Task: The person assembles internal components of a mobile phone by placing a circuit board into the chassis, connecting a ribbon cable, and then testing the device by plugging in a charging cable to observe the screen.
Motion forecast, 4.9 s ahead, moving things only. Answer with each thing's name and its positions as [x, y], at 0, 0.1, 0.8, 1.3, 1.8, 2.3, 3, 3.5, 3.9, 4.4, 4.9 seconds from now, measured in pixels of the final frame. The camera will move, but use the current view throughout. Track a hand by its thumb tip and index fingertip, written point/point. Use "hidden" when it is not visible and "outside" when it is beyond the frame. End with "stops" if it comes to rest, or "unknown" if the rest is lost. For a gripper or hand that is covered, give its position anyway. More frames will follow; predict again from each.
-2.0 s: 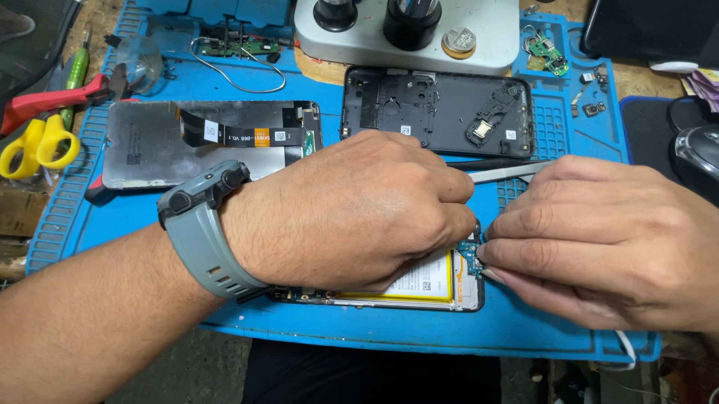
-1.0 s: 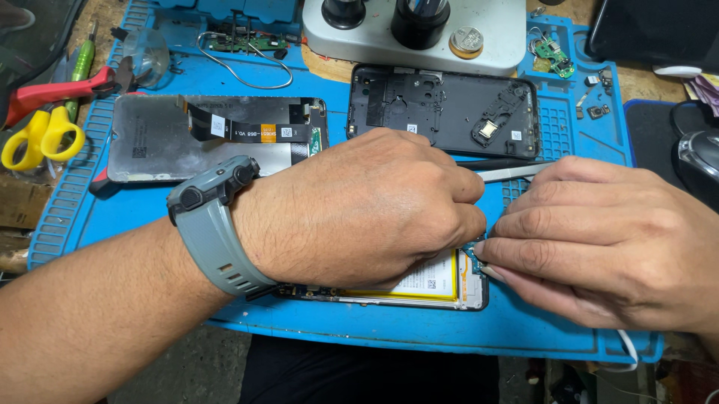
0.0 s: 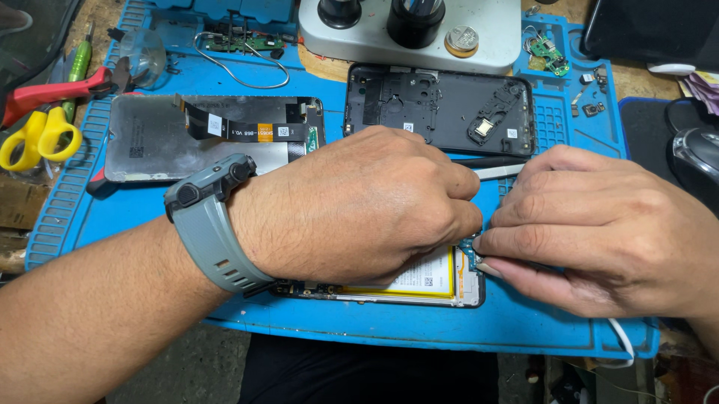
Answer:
small blue circuit board: [469, 250] [469, 250] [470, 250] [468, 249] [471, 248] [471, 247] [471, 247] [470, 247] [469, 239] stops
left hand: [442, 243]/[447, 231] [441, 242]/[448, 231] [441, 242]/[449, 230] [448, 240]/[444, 225] [448, 241]/[442, 229] [449, 238]/[441, 225] [451, 237]/[439, 225] [451, 238]/[440, 223] [444, 226]/[432, 209] [457, 220]/[440, 199] [462, 218]/[442, 201]
right hand: [489, 266]/[478, 245] [490, 266]/[479, 246] [490, 266]/[477, 244] [492, 267]/[481, 246] [491, 266]/[481, 245] [491, 270]/[481, 246] [495, 272]/[484, 247] [499, 272]/[482, 247] [492, 273]/[479, 245] [491, 278]/[473, 244] [492, 286]/[477, 244]

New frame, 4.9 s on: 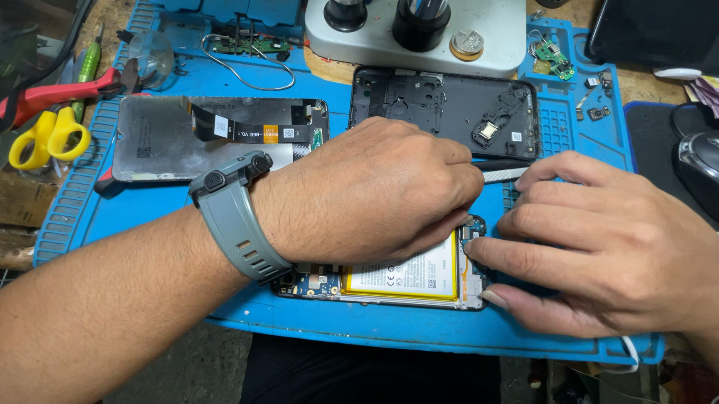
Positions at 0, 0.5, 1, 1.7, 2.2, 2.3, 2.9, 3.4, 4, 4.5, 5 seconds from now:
left hand: [464, 221]/[444, 203] [457, 221]/[437, 203] [449, 219]/[440, 209] [435, 226]/[431, 214] [429, 225]/[427, 220] [428, 226]/[430, 220] [415, 217]/[414, 212] [413, 217]/[417, 213] [428, 240]/[429, 223] [415, 235]/[411, 215] [423, 242]/[410, 222]
right hand: [494, 289]/[479, 247] [499, 299]/[486, 240] [499, 308]/[478, 248] [506, 307]/[478, 250] [505, 308]/[474, 249] [502, 309]/[473, 247] [501, 312]/[473, 247] [499, 318]/[470, 252] [524, 319]/[471, 251] [535, 313]/[476, 248] [539, 211]/[540, 187]

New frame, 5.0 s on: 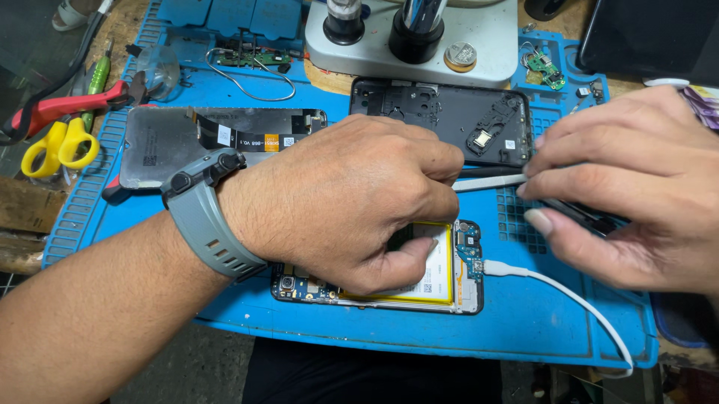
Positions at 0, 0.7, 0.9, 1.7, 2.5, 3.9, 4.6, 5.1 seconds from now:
left hand: [420, 247]/[407, 228] [420, 253]/[416, 238] [410, 260]/[454, 244] [410, 278]/[426, 258] [405, 233]/[425, 203] [409, 242]/[404, 232] [407, 241]/[411, 231] [406, 246]/[417, 240]
right hand: [533, 218]/[533, 194] [518, 276]/[487, 248] [510, 286]/[477, 258] [510, 293]/[488, 250] [505, 274]/[486, 229] [481, 279]/[470, 223] [490, 267]/[470, 224] [491, 269]/[474, 225]

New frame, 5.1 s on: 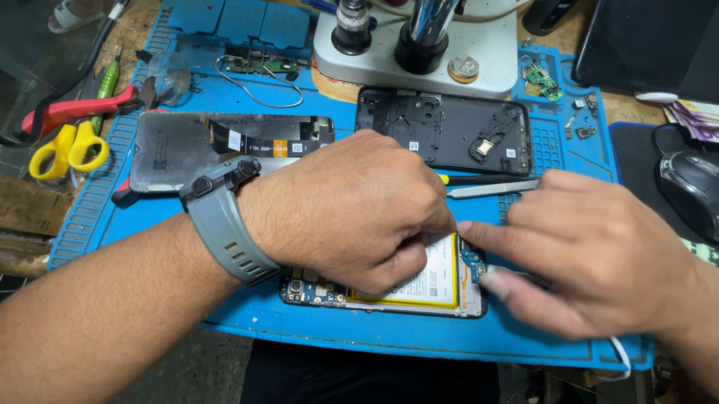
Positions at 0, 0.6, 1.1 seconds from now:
right hand: [492, 273]/[475, 231] [495, 268]/[478, 231] [519, 234]/[503, 203]

